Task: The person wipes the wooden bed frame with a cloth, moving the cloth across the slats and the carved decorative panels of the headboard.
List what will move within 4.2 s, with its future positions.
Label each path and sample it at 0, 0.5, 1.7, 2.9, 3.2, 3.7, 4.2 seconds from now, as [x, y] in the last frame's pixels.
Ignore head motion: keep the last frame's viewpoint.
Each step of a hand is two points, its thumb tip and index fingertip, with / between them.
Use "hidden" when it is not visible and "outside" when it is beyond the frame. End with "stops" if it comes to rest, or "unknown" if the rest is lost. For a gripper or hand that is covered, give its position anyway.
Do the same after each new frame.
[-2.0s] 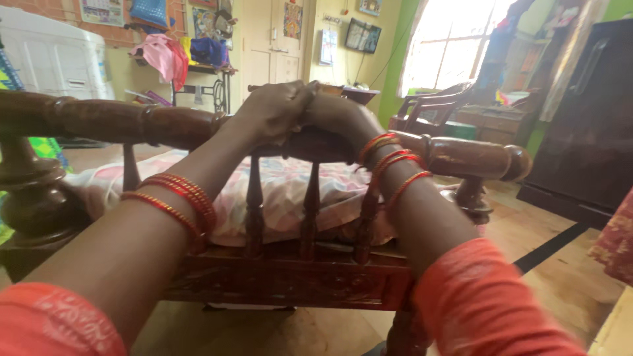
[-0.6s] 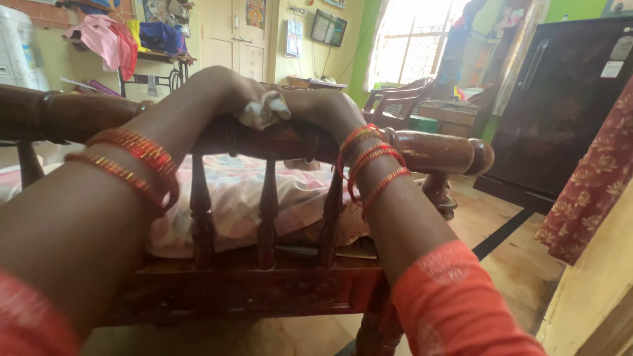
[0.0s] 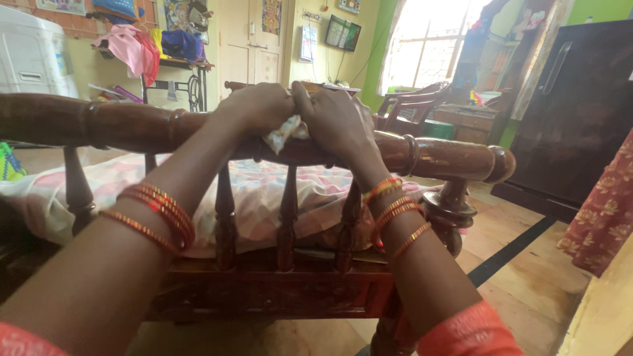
white patterned cleaning cloth: [287, 132] [323, 117] [230, 110] [138, 115] [80, 88] [43, 58] [26, 117]
left hand: [298, 104]/[285, 117] [290, 126]/[278, 125] [238, 82]/[226, 93] [135, 62]/[135, 88] [46, 133]/[44, 109] [14, 40]/[32, 74] [30, 40]/[41, 79]
right hand: [302, 91]/[307, 110] [291, 160]/[298, 128] [234, 73]/[248, 102] [139, 82]/[157, 96] [63, 133]/[51, 113] [30, 109]/[51, 97] [36, 93]/[61, 87]

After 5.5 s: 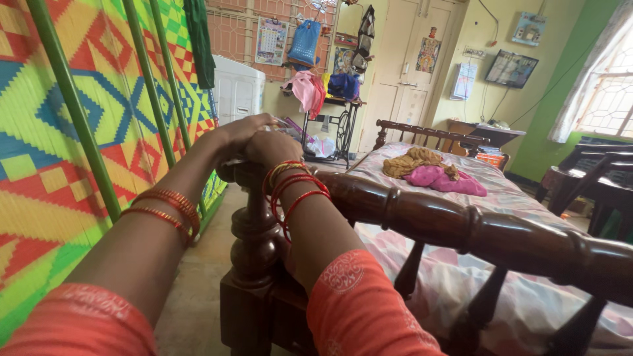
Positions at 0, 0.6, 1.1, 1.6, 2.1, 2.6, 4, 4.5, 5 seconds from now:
white patterned cleaning cloth: [269, 129] [238, 148] [219, 170] [276, 146] [292, 165] [283, 182] [350, 202] [354, 192] [434, 177]
left hand: [274, 116]/[279, 141] [211, 183]/[201, 163] [243, 119]/[250, 145] [245, 139]/[254, 138] [289, 180]/[293, 161] [295, 156]/[285, 176] [373, 171]/[352, 187] [376, 175]/[353, 193] [401, 181]/[392, 175]
right hand: [249, 152]/[259, 146] [229, 183]/[217, 156] [220, 163]/[238, 161] [228, 183]/[257, 146] [293, 187]/[296, 162] [275, 168]/[283, 174] [349, 202]/[354, 200] [356, 222]/[360, 214] [399, 221]/[406, 179]

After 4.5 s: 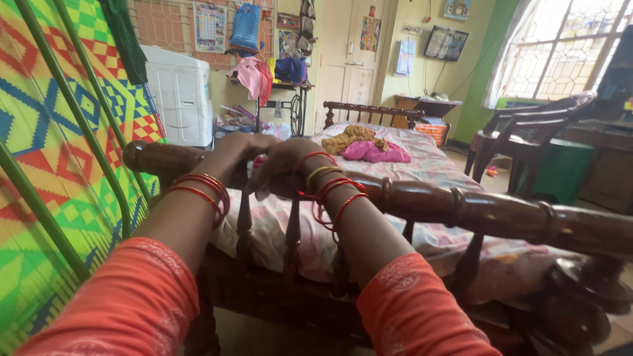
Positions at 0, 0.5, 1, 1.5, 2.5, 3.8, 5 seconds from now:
white patterned cleaning cloth: [258, 166] [299, 147] [307, 154] [301, 155] [425, 162] [540, 162] [516, 207]
left hand: [280, 151]/[265, 168] [269, 152]/[270, 148] [307, 144]/[300, 145] [314, 140]/[305, 160] [421, 169]/[406, 172] [539, 172]/[553, 142] [513, 199]/[504, 190]
right hand: [252, 189]/[262, 184] [278, 184]/[276, 150] [305, 198]/[311, 190] [290, 188]/[301, 188] [447, 173]/[439, 189] [565, 169]/[583, 139] [534, 194]/[527, 183]

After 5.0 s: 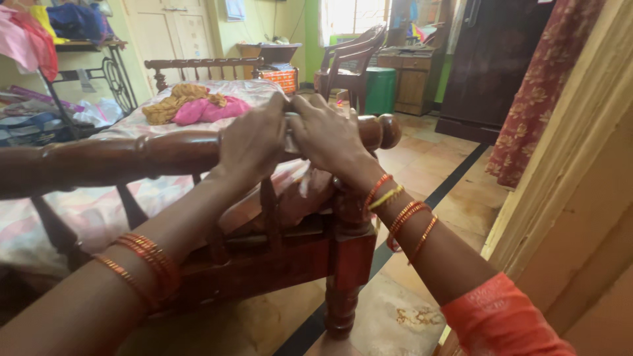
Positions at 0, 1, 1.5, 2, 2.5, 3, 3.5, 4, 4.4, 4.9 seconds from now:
white patterned cleaning cloth: [292, 133] [390, 122] [382, 126] [316, 105] [353, 116] [278, 108] [263, 174] hidden hidden hidden
left hand: [287, 125]/[283, 119] [391, 89]/[366, 108] [369, 127]/[357, 123] [304, 96]/[292, 116] [347, 92]/[334, 109] [274, 117]/[265, 119] [272, 120]/[259, 122] [259, 122]/[253, 105] [222, 127]/[220, 119] [204, 126]/[203, 144]
right hand: [296, 116]/[296, 108] [390, 95]/[369, 111] [348, 138]/[361, 113] [309, 109]/[311, 109] [347, 111]/[356, 91] [272, 130]/[274, 102] [277, 111]/[287, 126] [262, 132]/[262, 106] [229, 125]/[234, 118] [209, 123]/[225, 130]

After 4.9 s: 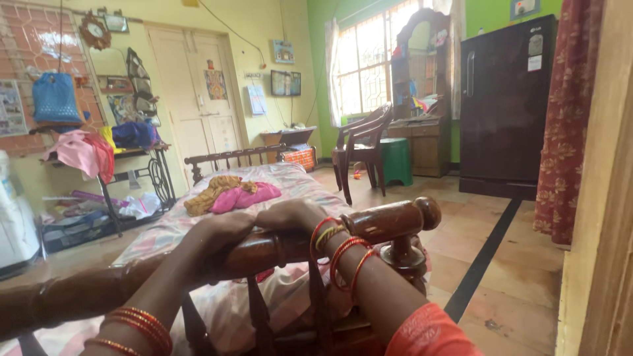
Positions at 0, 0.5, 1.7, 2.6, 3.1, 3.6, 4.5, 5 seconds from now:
white patterned cleaning cloth: hidden [252, 220] [232, 213] [205, 246] [196, 222] [175, 226] [132, 235] [214, 246]
left hand: [254, 222]/[252, 239] [244, 217]/[240, 205] [234, 212]/[222, 211] [174, 271]/[167, 251] [190, 208]/[190, 223] [190, 214]/[184, 240] [140, 215]/[147, 218] [127, 210]/[121, 225]
right hand: [259, 219]/[271, 222] [247, 239]/[262, 216] [230, 215]/[235, 201] [173, 279]/[166, 247] [193, 215]/[219, 228] [193, 220]/[206, 214] [133, 232]/[152, 229] [109, 228]/[135, 223]

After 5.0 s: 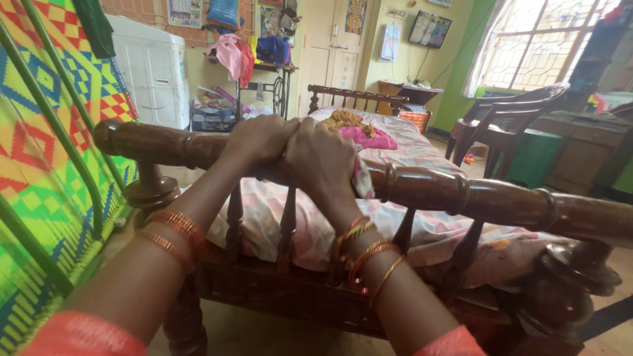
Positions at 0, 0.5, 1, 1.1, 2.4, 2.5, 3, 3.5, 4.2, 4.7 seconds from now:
white patterned cleaning cloth: [360, 178] [296, 186] [292, 142] [291, 141] [173, 125] [171, 121] [165, 161] [136, 132] [379, 156] [290, 144]
left hand: [297, 124]/[282, 138] [226, 152]/[231, 144] [225, 119]/[219, 127] [225, 120]/[216, 126] [111, 121]/[115, 110] [98, 112]/[121, 126] [86, 132]/[108, 136] [172, 164]/[166, 139] [412, 190]/[405, 143] [312, 166]/[310, 155]
right hand: [291, 135]/[305, 137] [232, 177]/[230, 149] [215, 120]/[228, 123] [215, 118]/[231, 122] [84, 98]/[109, 110] [84, 104]/[111, 117] [93, 133]/[102, 117] [174, 162]/[184, 130] [406, 192]/[412, 162] [312, 190]/[328, 159]

